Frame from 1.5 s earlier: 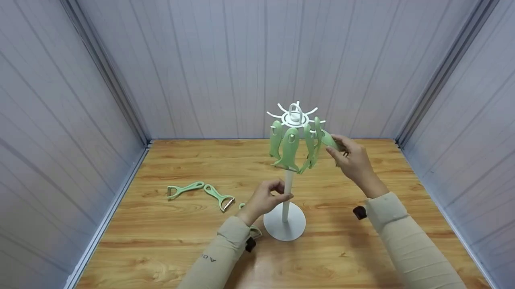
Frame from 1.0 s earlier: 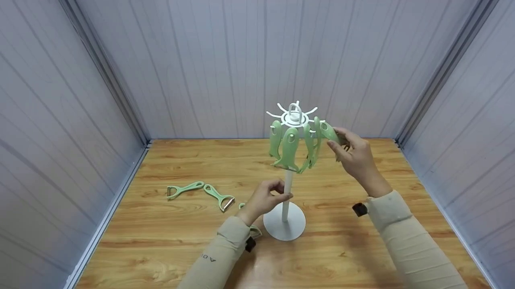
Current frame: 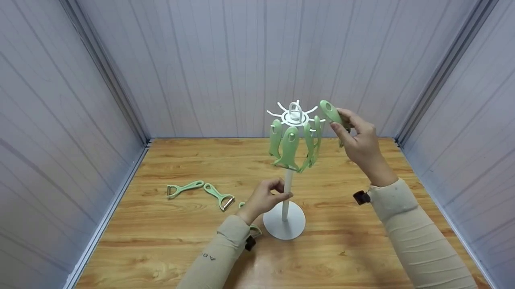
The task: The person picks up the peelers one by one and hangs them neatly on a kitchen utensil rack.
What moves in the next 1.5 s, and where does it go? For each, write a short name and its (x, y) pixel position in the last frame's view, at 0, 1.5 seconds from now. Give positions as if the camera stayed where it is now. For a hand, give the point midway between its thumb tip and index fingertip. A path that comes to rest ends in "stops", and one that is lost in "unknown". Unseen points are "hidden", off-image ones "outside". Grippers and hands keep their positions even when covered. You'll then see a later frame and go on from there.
light green peeler: (334, 118) (312, 119)
right hand: (330, 116) (316, 127)

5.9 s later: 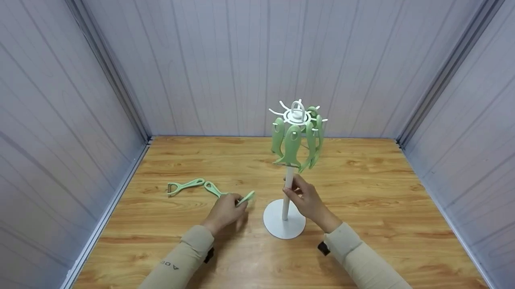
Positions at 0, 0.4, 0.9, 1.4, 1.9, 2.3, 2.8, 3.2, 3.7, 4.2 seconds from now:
light green peeler: (241, 201) (240, 192) (239, 183) (239, 175) (241, 163) (242, 155) (246, 144) (248, 136) (255, 128) (260, 127)
left hand: (243, 202) (241, 194) (238, 184) (240, 176) (240, 162) (241, 153) (246, 143) (248, 134) (253, 124) (259, 125)

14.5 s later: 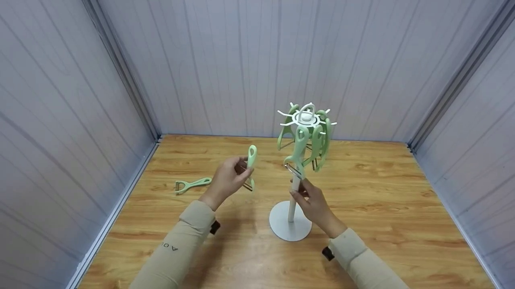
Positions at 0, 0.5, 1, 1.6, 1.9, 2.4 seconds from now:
light green peeler: (250, 165) (251, 157) (255, 154) (260, 152) (262, 148) (274, 146)
left hand: (250, 163) (251, 156) (255, 152) (260, 150) (263, 147) (274, 144)

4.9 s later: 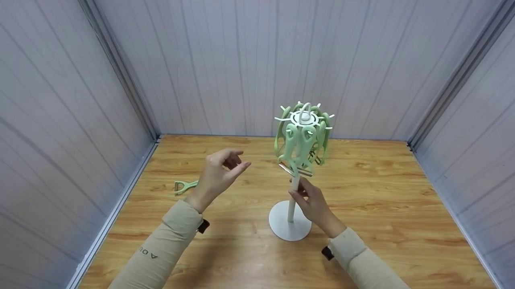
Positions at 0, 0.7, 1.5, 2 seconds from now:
left hand: (245, 157) (227, 165) (205, 159) (200, 163)

